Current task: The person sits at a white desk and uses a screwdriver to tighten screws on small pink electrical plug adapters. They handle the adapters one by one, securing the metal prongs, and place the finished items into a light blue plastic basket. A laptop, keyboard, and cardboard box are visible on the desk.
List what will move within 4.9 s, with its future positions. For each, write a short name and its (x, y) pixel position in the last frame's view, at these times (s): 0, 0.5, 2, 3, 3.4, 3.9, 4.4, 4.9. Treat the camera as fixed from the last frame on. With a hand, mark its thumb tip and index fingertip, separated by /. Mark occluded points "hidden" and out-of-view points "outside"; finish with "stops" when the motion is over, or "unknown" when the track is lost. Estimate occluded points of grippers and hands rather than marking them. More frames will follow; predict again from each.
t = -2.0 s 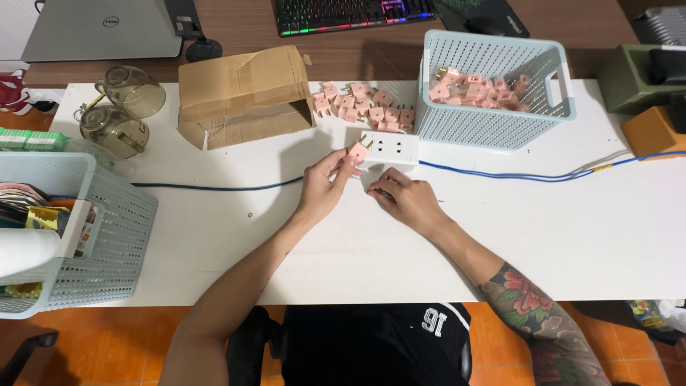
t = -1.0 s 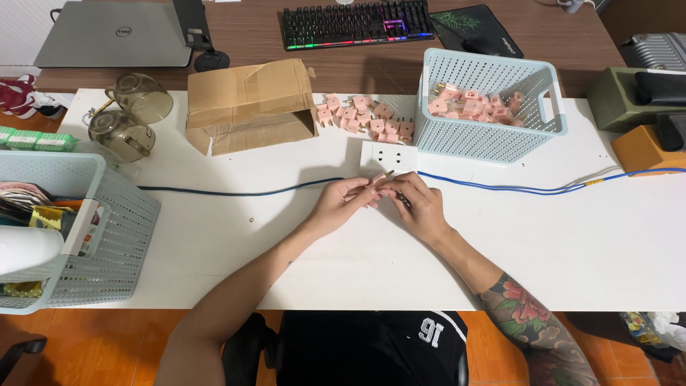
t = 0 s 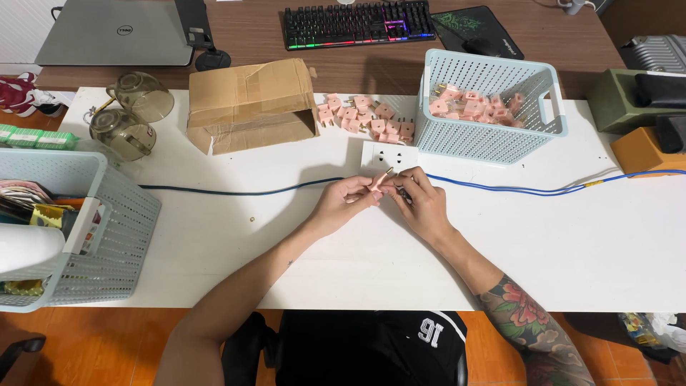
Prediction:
pink plug adapter: (379, 181) (370, 169) (350, 152) (351, 156) (352, 156) (353, 159) (352, 157) (359, 163)
clear-handled screwdriver: (404, 194) (421, 178) (386, 173) (384, 176) (386, 176) (390, 178) (386, 175) (385, 175)
left hand: (380, 195)/(380, 185) (368, 179)/(367, 171) (346, 162)/(345, 150) (347, 164)/(346, 160) (344, 162)/(343, 161) (342, 161)/(346, 164) (348, 166)/(346, 162) (355, 174)/(353, 166)
right hand: (386, 188)/(389, 187) (408, 171)/(407, 158) (394, 182)/(392, 174) (389, 184)/(392, 178) (388, 184)/(392, 181) (390, 183)/(393, 176) stops

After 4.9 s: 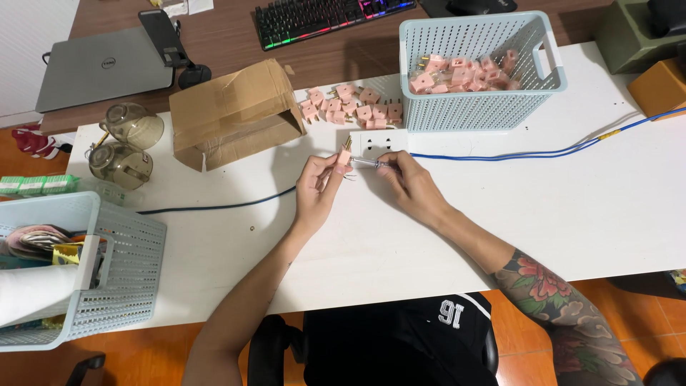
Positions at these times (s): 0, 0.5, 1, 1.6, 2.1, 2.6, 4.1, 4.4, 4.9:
pink plug adapter: (344, 157) (347, 156) (348, 156) (347, 156) (349, 156) (348, 155) (348, 166) (340, 165) (319, 133)
clear-handled screwdriver: (374, 164) (375, 164) (379, 167) (378, 166) (374, 164) (380, 167) (365, 178) stops
left hand: (342, 169)/(339, 160) (341, 171)/(340, 161) (339, 171)/(339, 160) (339, 170)/(338, 160) (339, 172)/(339, 162) (339, 171)/(338, 163) (338, 171)/(336, 160) (326, 170)/(330, 162) (289, 152)/(280, 130)
right hand: (380, 169)/(383, 162) (381, 165)/(377, 164) (376, 175)/(383, 158) (376, 170)/(377, 165) (382, 165)/(375, 162) (373, 177)/(381, 158) (369, 176)/(377, 157) (351, 164)/(349, 153) (317, 139)/(323, 125)

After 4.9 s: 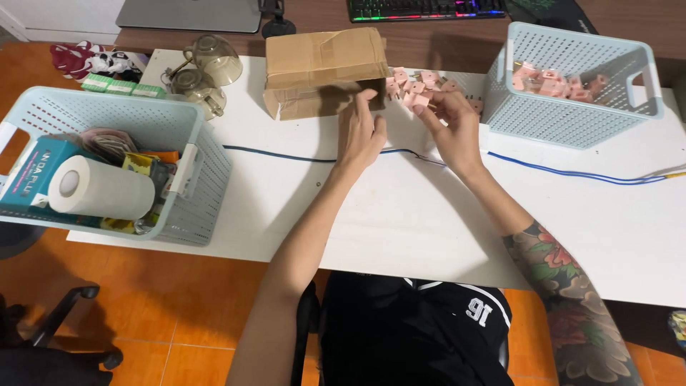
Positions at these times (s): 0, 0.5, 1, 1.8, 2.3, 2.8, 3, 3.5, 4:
pink plug adapter: (420, 102) (313, 102) hidden hidden hidden hidden hidden hidden hidden
dark blue cable: (313, 160) (313, 160) (313, 160) (310, 156) (332, 149) (327, 150) (323, 150) (319, 151) (317, 152)
left hand: (376, 116)/(373, 93) (379, 124)/(359, 101) (388, 131)/(373, 114) (406, 152)/(395, 146) (436, 157)/(426, 162) (433, 161)/(429, 161) (436, 162)/(428, 163) (436, 153)/(426, 157) (435, 151)/(425, 155)
right hand: (418, 107)/(426, 96) (318, 107)/(318, 96) (290, 81)/(292, 79) (447, 143)/(439, 140) (457, 153)/(454, 148) (453, 158)/(452, 156) (450, 160)/(450, 157) (448, 159)/(448, 152) (449, 154)/(451, 147)

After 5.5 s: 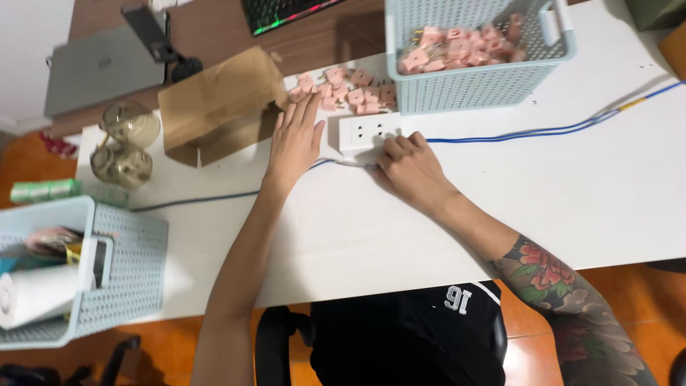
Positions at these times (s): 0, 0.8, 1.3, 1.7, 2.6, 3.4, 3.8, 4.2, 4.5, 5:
pink plug adapter: (328, 104) (319, 131) (358, 170) (365, 180) (367, 191) stops
clear-handled screwdriver: (362, 165) (390, 131) (390, 126) (370, 127) (353, 155) (342, 167) (346, 171) stops
left hand: (321, 123)/(318, 96) (318, 141)/(308, 123) (353, 176)/(354, 161) (356, 183)/(357, 178) (369, 199)/(361, 186) (369, 202)/(357, 187) (369, 199)/(361, 187) (369, 200)/(365, 185) (370, 199)/(366, 184) (370, 200)/(359, 187)
right hand: (374, 164)/(381, 163) (383, 142)/(383, 129) (402, 127)/(404, 118) (394, 133)/(395, 113) (380, 163)/(374, 144) (369, 170)/(360, 165) (368, 173)/(359, 166) (363, 181)/(359, 169) (367, 174)/(357, 167) (368, 173)/(358, 163)

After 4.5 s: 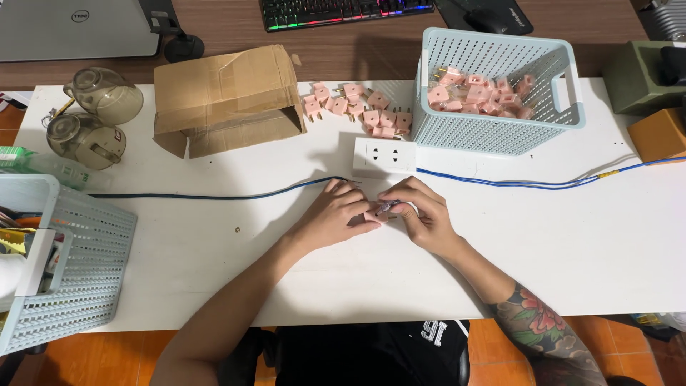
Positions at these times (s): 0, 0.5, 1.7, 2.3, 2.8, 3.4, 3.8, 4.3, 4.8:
right hand: (392, 204)/(383, 195) (395, 204)/(387, 192) (377, 216)/(378, 196) (388, 209)/(382, 197) (392, 204)/(383, 189) (390, 205)/(381, 189) (393, 201)/(384, 185) (386, 213)/(383, 195) (395, 203)/(387, 187)

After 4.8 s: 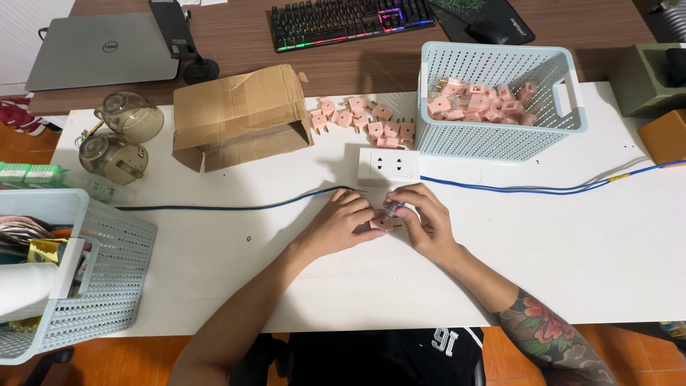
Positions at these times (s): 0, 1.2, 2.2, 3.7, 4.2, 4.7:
pink plug adapter: (382, 222) (381, 222) (378, 213) (356, 187) (374, 214) (375, 218)
clear-handled screwdriver: (392, 209) (391, 211) (438, 175) (396, 213) (398, 221) (404, 220)
left hand: (383, 234)/(378, 218) (381, 234)/(371, 219) (375, 207)/(381, 194) (343, 179)/(353, 174) (370, 206)/(375, 202) (372, 232)/(376, 198)
right hand: (397, 208)/(390, 194) (397, 209)/(382, 198) (431, 178)/(438, 153) (382, 210)/(379, 203) (376, 226)/(378, 206) (381, 228)/(381, 210)

